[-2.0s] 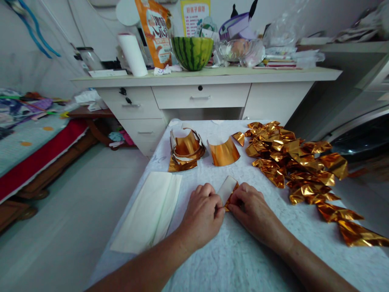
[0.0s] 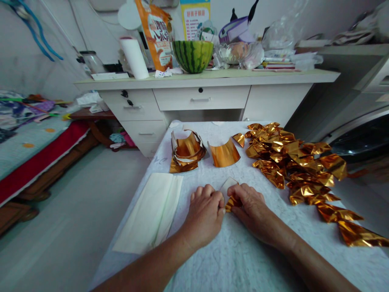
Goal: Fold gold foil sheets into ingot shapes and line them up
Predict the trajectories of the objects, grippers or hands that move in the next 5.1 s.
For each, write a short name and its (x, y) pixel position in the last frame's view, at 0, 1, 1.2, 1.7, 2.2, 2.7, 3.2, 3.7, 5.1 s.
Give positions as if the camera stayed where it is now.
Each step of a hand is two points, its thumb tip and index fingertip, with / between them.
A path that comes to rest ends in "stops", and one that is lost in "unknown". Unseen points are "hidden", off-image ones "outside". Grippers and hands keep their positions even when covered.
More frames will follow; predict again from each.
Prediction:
gold foil sheet with white backing: (229, 195) (232, 196) (231, 196) (229, 195) (233, 188) (234, 184) (227, 188) (220, 194) (222, 195)
left hand: (219, 209)/(222, 210) (221, 210)/(223, 208) (221, 210)/(223, 208) (222, 209)/(220, 193) (224, 200)/(215, 173) (223, 190)/(223, 178) (219, 189)/(214, 181) (211, 184)/(212, 181) (213, 201)/(223, 182)
right hand: (238, 207)/(228, 200) (248, 188)/(245, 185) (241, 190)/(241, 186) (241, 193)/(240, 189) (243, 188)/(246, 187) (247, 184)/(250, 175) (240, 190)/(244, 193) (233, 205)/(231, 204) (244, 210)/(227, 205)

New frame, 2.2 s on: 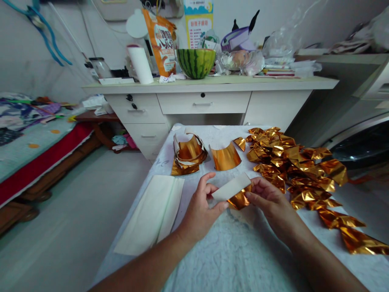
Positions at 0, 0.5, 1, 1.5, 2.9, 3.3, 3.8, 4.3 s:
gold foil sheet with white backing: (234, 191) (235, 187) (228, 191) (221, 198) (223, 198) stops
left hand: (225, 203)/(217, 176) (224, 193)/(225, 182) (221, 192)/(216, 184) (212, 187)/(214, 184) (215, 204)/(224, 185) (215, 205)/(229, 193) (216, 210)/(220, 214) (216, 212)/(221, 215)
right hand: (244, 191)/(248, 191) (248, 187)/(251, 179) (241, 193)/(245, 197) (234, 208)/(232, 208) (245, 214)/(228, 209) (230, 217)/(226, 223) (227, 218)/(226, 223) (228, 213)/(229, 218)

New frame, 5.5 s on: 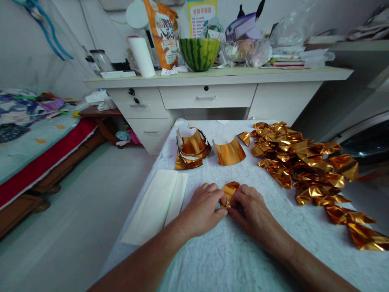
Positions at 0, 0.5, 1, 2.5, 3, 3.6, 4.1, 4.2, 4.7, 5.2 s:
left hand: (224, 210)/(225, 208) (224, 210)/(225, 208) (224, 211)/(225, 208) (221, 201)/(227, 201) (218, 190)/(226, 192) (218, 189)/(228, 188) (220, 193)/(228, 196) (220, 194)/(229, 197) (225, 215)/(232, 205) (229, 211)/(231, 209)
right hand: (233, 207)/(232, 209) (234, 208)/(232, 205) (248, 209)/(239, 198) (245, 192)/(246, 192) (241, 195)/(243, 199) (241, 196)/(240, 203) (242, 197)/(238, 205) (246, 203)/(238, 207) (249, 219)/(237, 209) (244, 215)/(239, 212)

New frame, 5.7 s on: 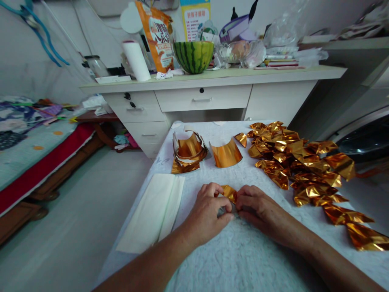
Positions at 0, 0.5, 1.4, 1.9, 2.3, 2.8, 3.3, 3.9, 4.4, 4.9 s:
left hand: (231, 217)/(230, 215) (228, 208)/(230, 212) (229, 212)/(228, 213) (227, 209)/(229, 212) (228, 208)/(229, 211) (227, 209)/(228, 213) (225, 208)/(228, 211) (225, 208)/(228, 210) (225, 210)/(227, 209) (227, 210)/(231, 209)
right hand: (240, 210)/(239, 216) (240, 208)/(239, 206) (238, 206)/(238, 205) (240, 206)/(237, 205) (240, 207)/(238, 205) (237, 205)/(236, 206) stops

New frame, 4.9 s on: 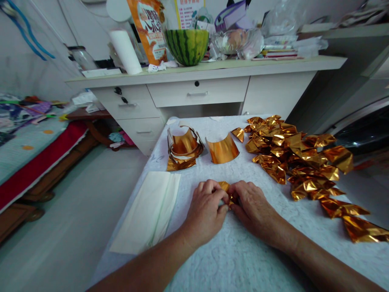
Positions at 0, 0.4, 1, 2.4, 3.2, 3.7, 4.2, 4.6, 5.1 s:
left hand: (224, 207)/(228, 205) (224, 208)/(228, 204) (224, 208)/(229, 204) (219, 207)/(220, 190) (217, 200)/(217, 204) (218, 202)/(216, 207) (216, 198)/(218, 202) (216, 198)/(219, 199) (216, 194)/(216, 199)
right hand: (235, 203)/(231, 201) (242, 205)/(230, 196) (249, 213)/(235, 205) (232, 204)/(232, 211) (240, 200)/(234, 202) (236, 202)/(236, 206) (235, 201)/(234, 206) (236, 196)/(235, 204) (238, 194)/(236, 197)

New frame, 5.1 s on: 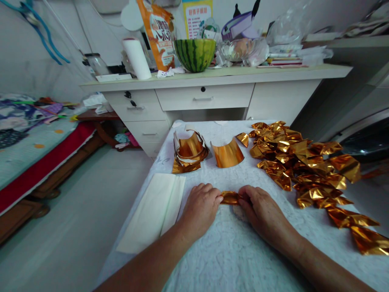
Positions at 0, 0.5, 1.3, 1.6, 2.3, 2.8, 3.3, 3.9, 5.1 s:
left hand: (221, 198)/(220, 203) (219, 198)/(219, 201) (219, 198)/(220, 199) (217, 196)/(220, 199) (218, 201)/(221, 200) (213, 198)/(221, 199) (213, 198)/(221, 199) (212, 198)/(221, 199) (219, 200)/(223, 198)
right hand: (242, 199)/(240, 202) (242, 200)/(242, 201) (243, 196)/(241, 202) (240, 200)/(236, 205) (226, 197)/(234, 198) (228, 198)/(234, 198) (239, 198)/(240, 194) (249, 199)/(243, 193) (246, 200)/(240, 200)

